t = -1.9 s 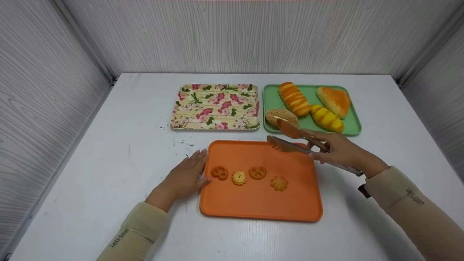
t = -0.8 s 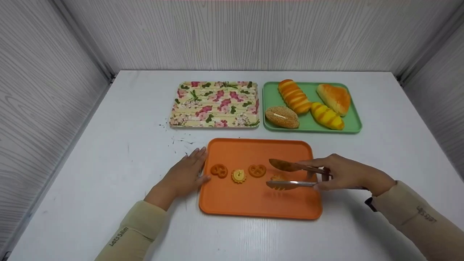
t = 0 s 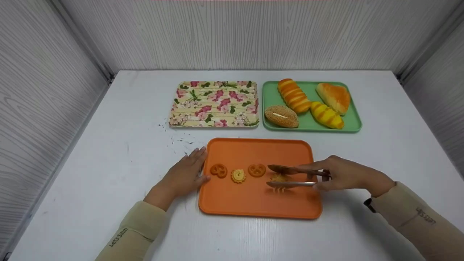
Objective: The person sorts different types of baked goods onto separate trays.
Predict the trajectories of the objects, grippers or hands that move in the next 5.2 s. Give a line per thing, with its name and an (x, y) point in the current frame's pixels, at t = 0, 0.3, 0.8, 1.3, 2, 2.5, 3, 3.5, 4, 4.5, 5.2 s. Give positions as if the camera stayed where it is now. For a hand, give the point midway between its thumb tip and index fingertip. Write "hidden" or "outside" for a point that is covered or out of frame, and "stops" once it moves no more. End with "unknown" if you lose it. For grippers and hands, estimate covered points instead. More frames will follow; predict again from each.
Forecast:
metal serving tongs: (307, 180) (307, 179) (305, 173) (306, 176) (298, 159) (287, 137) (270, 121) (255, 114) (244, 113) (235, 117) (236, 119)
flower-shaped swirl cookie: (279, 181) (279, 181) (278, 179) (278, 180) (272, 162) (261, 138) (247, 120) (237, 113) (226, 111) (218, 117) (217, 119)
right hand: (301, 174) (301, 174) (299, 169) (300, 172) (294, 156) (280, 133) (264, 117) (251, 110) (239, 108) (231, 113) (229, 114)

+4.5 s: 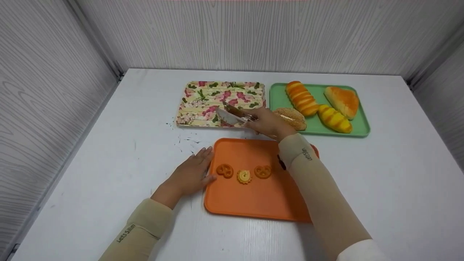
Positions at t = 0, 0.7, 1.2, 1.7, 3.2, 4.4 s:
metal serving tongs: (243, 118) (243, 120) (244, 115) (256, 117) (290, 168) (286, 166)
right hand: (239, 113) (236, 115) (241, 107) (253, 110) (281, 161) (280, 161)

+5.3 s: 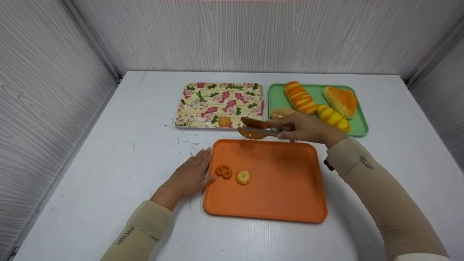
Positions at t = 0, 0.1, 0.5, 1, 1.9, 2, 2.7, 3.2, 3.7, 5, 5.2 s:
metal serving tongs: (273, 130) (271, 128) (261, 122) (257, 121) (261, 120) (261, 120) (268, 152) (267, 173) (267, 180) (267, 172) (265, 161)
brown pretzel-shaped cookie: (251, 130) (249, 127) (244, 121) stops
round pale scalloped cookie: (243, 177) (243, 177) (243, 177) (243, 177) (243, 177) (243, 177) (243, 177) (243, 177) (243, 177) (243, 173) (243, 160)
right hand: (267, 127) (265, 124) (257, 118) (253, 116) (257, 112) (258, 113) (262, 144) (261, 164) (261, 172) (261, 167) (261, 156)

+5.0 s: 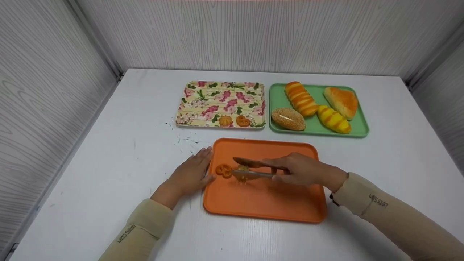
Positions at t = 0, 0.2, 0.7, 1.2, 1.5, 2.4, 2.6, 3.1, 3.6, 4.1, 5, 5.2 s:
metal serving tongs: (268, 172) (266, 160) (265, 130) (265, 118) (267, 118) (265, 119) (265, 119) (263, 118) (255, 143) (251, 163) (246, 175) (245, 174)
round pale scalloped cookie: (244, 173) (244, 159) (247, 126) (250, 113) (252, 113) stops
right hand: (262, 166) (262, 156) (262, 127) (260, 112) (262, 110) (263, 112) (262, 111) (260, 111) (249, 134) (244, 155) (240, 168) (240, 168)

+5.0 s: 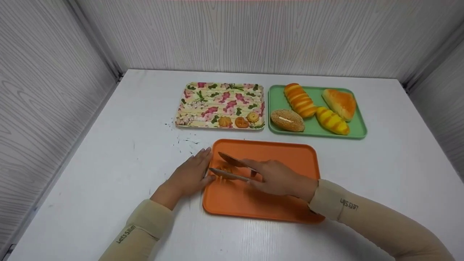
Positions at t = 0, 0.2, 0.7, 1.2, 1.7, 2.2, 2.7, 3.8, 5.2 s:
metal serving tongs: (245, 175) (245, 175) (244, 172) (247, 170) (253, 148) (253, 124) (256, 115) (253, 114) (272, 120)
brown pretzel-shaped cookie: (224, 172) (224, 172) (224, 170) (226, 167) (233, 140) (237, 116) (242, 107) (241, 110) (241, 111)
right hand: (240, 169) (239, 169) (240, 169) (243, 165) (247, 143) (249, 120) (251, 108) (249, 107) (267, 106)

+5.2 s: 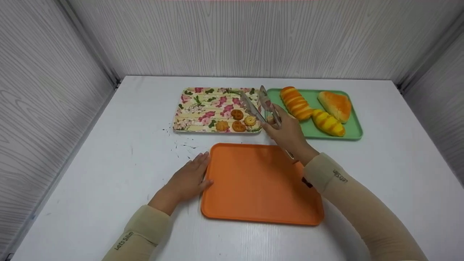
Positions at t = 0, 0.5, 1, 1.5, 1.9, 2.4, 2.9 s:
metal serving tongs: (268, 123) (285, 130) (310, 138) (332, 154) (339, 162) (341, 170) (340, 172)
right hand: (263, 110) (281, 116) (306, 123) (326, 136) (334, 146) (338, 155) (337, 157)

